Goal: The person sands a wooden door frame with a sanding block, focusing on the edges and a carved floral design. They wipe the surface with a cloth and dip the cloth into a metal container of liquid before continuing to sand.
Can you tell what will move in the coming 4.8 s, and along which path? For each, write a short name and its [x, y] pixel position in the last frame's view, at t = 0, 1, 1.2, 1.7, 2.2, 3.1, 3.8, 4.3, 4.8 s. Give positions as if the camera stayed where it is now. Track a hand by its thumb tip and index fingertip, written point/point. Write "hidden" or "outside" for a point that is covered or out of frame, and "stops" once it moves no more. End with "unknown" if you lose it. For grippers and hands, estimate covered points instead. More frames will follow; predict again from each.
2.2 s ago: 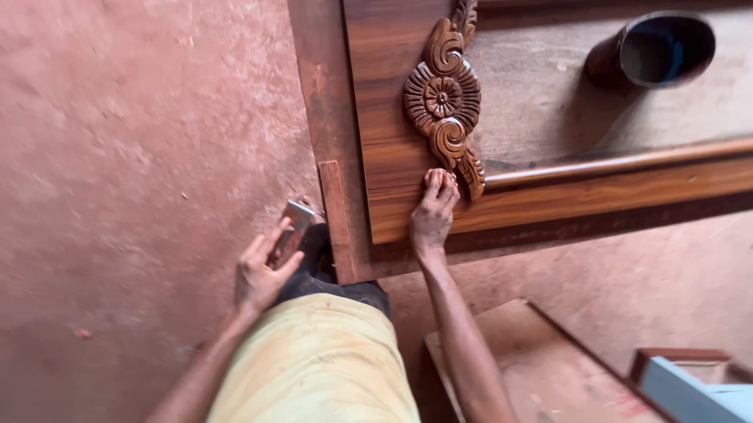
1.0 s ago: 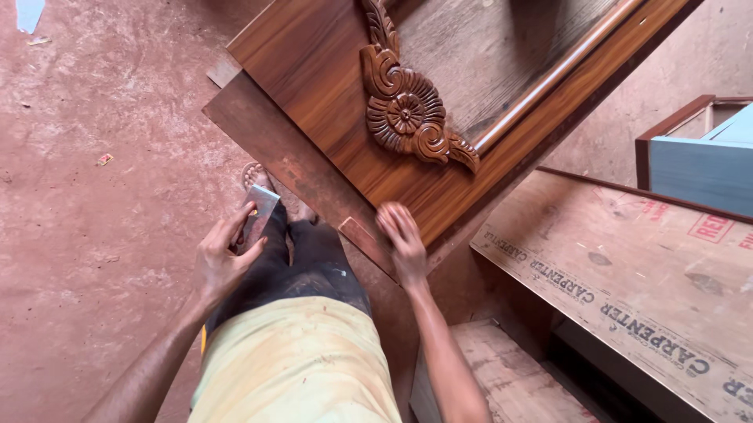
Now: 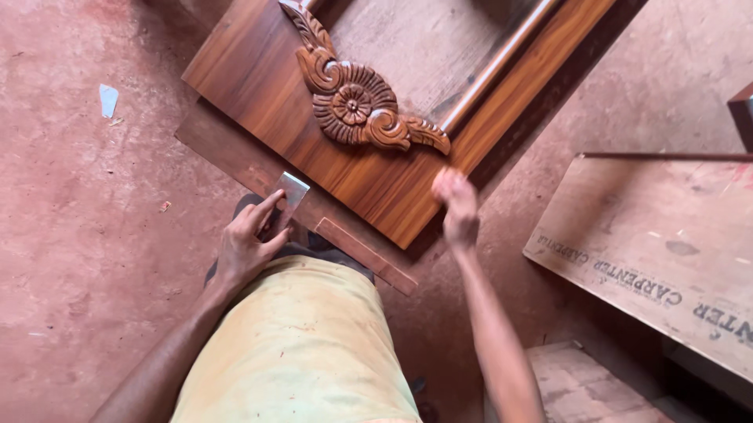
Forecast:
flat metal scraper blade: [286, 201] [256, 176] [247, 171] [216, 162] [211, 165] [182, 162] [189, 158] [206, 169] [209, 181]
small orange-stained cloth: [448, 183] [326, 161] [338, 155] [304, 130] [286, 140] [248, 55] [278, 36] [288, 79] [293, 111]
left hand: [286, 231]/[278, 189] [263, 204]/[248, 165] [254, 198]/[239, 159] [232, 186]/[208, 150] [227, 189]/[201, 156] [200, 183]/[170, 154] [208, 178]/[180, 147] [222, 190]/[193, 159] [226, 202]/[199, 171]
right hand: [442, 188]/[433, 194] [337, 176]/[325, 162] [340, 166]/[331, 147] [318, 135]/[311, 123] [296, 157]/[279, 142] [259, 73]/[240, 55] [264, 59]/[271, 23] [255, 111]/[278, 66] [254, 145]/[291, 98]

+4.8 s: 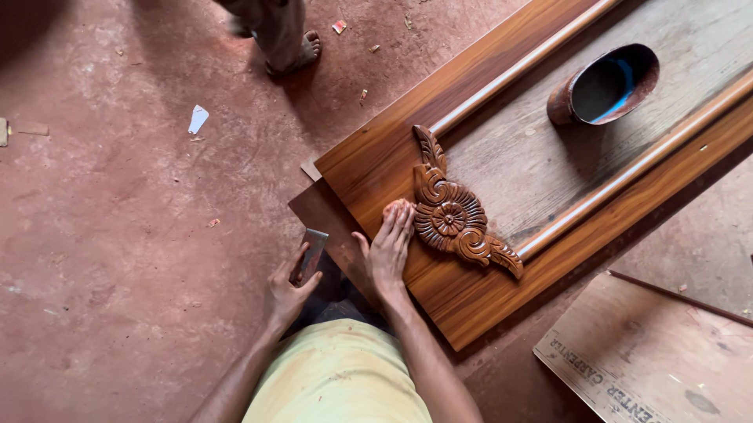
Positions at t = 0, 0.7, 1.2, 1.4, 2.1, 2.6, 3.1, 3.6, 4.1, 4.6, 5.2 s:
flat metal scraper blade: [309, 254] [308, 257] [318, 257] [336, 264] [418, 273] [426, 274] [414, 262] [431, 271] [437, 276] [446, 281] [459, 280]
small orange-stained cloth: [398, 211] [390, 204] [436, 270] [489, 287] [467, 300] [466, 302] [466, 299] [466, 301] [470, 299] stops
left hand: [319, 276]/[304, 243] [313, 279]/[299, 247] [324, 278]/[312, 245] [340, 288]/[333, 254] [422, 301]/[421, 264] [429, 298]/[429, 261] [411, 286]/[418, 256] [442, 296]/[429, 259] [457, 293]/[434, 258] [468, 292]/[441, 261] [468, 300]/[456, 265]
right hand: [354, 229]/[400, 203] [339, 230]/[378, 196] [427, 278]/[425, 263] [478, 290]/[476, 280] [461, 312]/[458, 297] [460, 313]/[457, 296] [459, 311]/[458, 296] [460, 311]/[458, 297] [463, 311]/[460, 296] [463, 309]/[467, 297] [461, 313]/[468, 299]

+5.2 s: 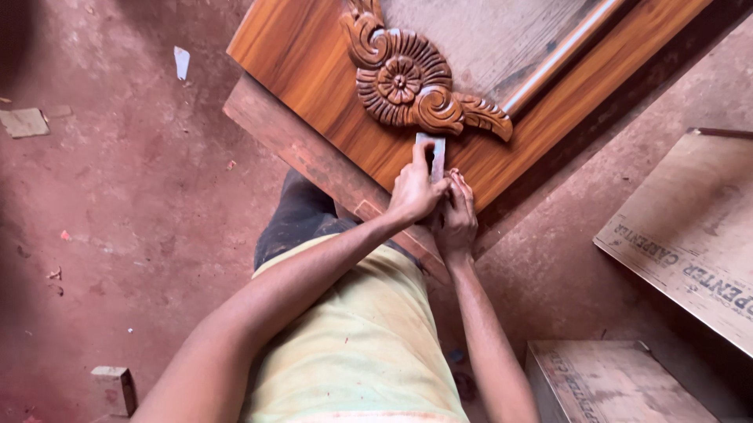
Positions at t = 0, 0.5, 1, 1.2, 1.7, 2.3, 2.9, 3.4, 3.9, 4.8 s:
flat metal scraper blade: [432, 161] [445, 170] [395, 165] [351, 160] [341, 162] [341, 150] [320, 145] [257, 134] [190, 54] outside
small orange-stained cloth: [454, 180] [463, 191] [453, 167] [428, 144] [589, 158] [449, 161] [407, 142] [369, 136] outside [295, 51]
left hand: [445, 182]/[427, 144] [463, 185]/[438, 151] [411, 191]/[388, 154] [374, 180]/[348, 147] [360, 180]/[336, 148] [361, 170]/[337, 138] [343, 162]/[314, 132] [283, 148]/[250, 121] [214, 77]/[191, 48] outside
right hand: [439, 198]/[444, 181] [436, 203]/[458, 183] [442, 182]/[439, 166] [420, 153]/[419, 141] [585, 160]/[580, 150] [450, 171]/[439, 158] [405, 159]/[394, 140] [358, 155]/[353, 125] [279, 12]/outside [294, 54]/[294, 37]

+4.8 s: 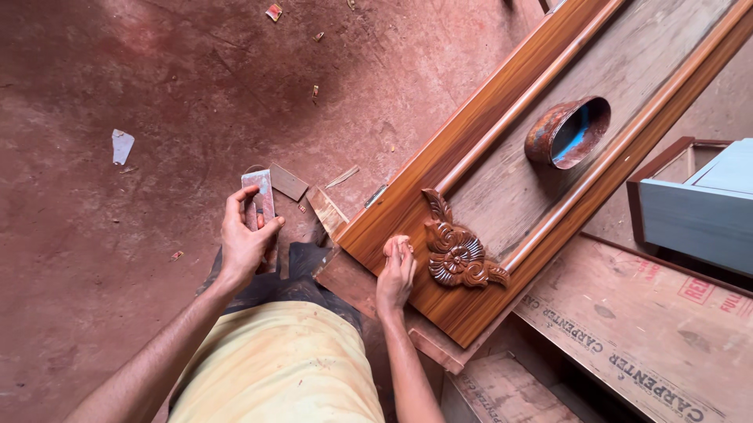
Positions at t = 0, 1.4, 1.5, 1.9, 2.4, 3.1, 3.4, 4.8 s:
flat metal scraper blade: [259, 202] [391, 258] [398, 243] [403, 218] [409, 220] [413, 218] [413, 216] [414, 206]
small orange-stained cloth: [397, 247] [419, 287] stops
left hand: [280, 221]/[255, 190] [378, 278]/[396, 251] [385, 256]/[405, 236] [393, 231]/[410, 215] [395, 242]/[414, 219] [401, 238]/[419, 216] [403, 235]/[419, 217] [403, 226]/[419, 210]
right hand: [396, 249]/[395, 236] [413, 298]/[418, 283] stops

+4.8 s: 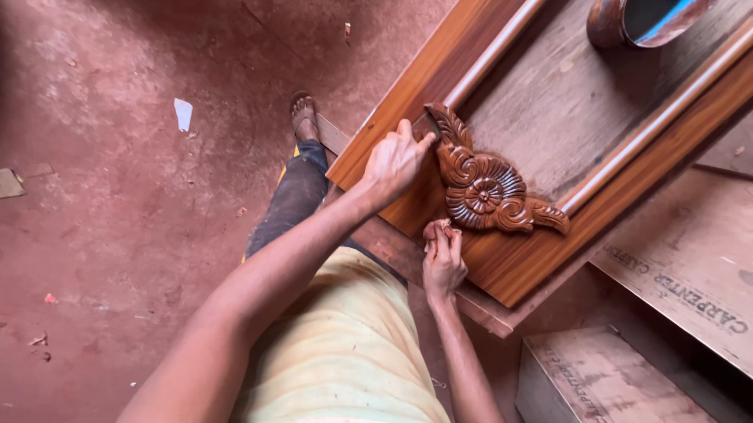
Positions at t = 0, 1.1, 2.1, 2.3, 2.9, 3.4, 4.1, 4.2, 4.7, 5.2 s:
flat metal scraper blade: [421, 132] [412, 120] [402, 114] [405, 112] [419, 128] [405, 112] [422, 123] [423, 123] [433, 137] [372, 90]
small orange-stained cloth: [438, 230] [437, 230] [439, 232] [440, 233] [419, 219] [422, 220] [420, 222] [420, 222] [419, 221] [399, 183]
left hand: [409, 157]/[429, 136] [404, 141]/[426, 123] [382, 118]/[410, 107] [382, 110]/[413, 105] [404, 117]/[429, 119] [390, 107]/[419, 97] [397, 103]/[410, 96] [403, 103]/[415, 95] [418, 126]/[432, 109] [364, 96]/[362, 81]
right hand: [433, 239]/[437, 224] [432, 241]/[437, 226] [433, 241]/[438, 225] [431, 242]/[440, 228] [409, 225]/[424, 215] [409, 225]/[426, 215] [406, 227]/[425, 217] [405, 226]/[424, 217] [407, 225]/[424, 216] [390, 187]/[405, 178]

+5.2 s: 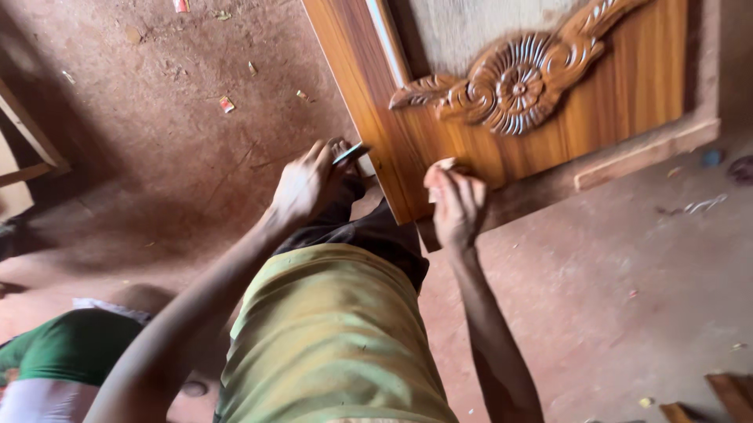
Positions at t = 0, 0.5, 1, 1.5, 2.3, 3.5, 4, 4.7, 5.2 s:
flat metal scraper blade: [347, 155] [405, 117] [419, 115] [424, 111] [339, 203] [360, 205] [372, 228] [396, 121] [413, 110]
small orange-stained cloth: [441, 175] [409, 167] [409, 169] [409, 167] [414, 132] [419, 206] [420, 210] [449, 231] [431, 237]
left hand: [348, 166]/[336, 159] [377, 141]/[387, 118] [386, 135]/[396, 111] [404, 129]/[408, 119] [341, 190]/[337, 206] [359, 233]/[347, 211] [369, 248]/[354, 224] [372, 141]/[378, 120] [391, 128]/[396, 101]
right hand: [439, 184]/[439, 167] [405, 181]/[404, 162] [404, 183]/[403, 162] [405, 183]/[403, 163] [415, 153]/[407, 132] [428, 206]/[427, 191] [413, 197]/[412, 192] [444, 228]/[451, 215] [427, 233]/[434, 220]

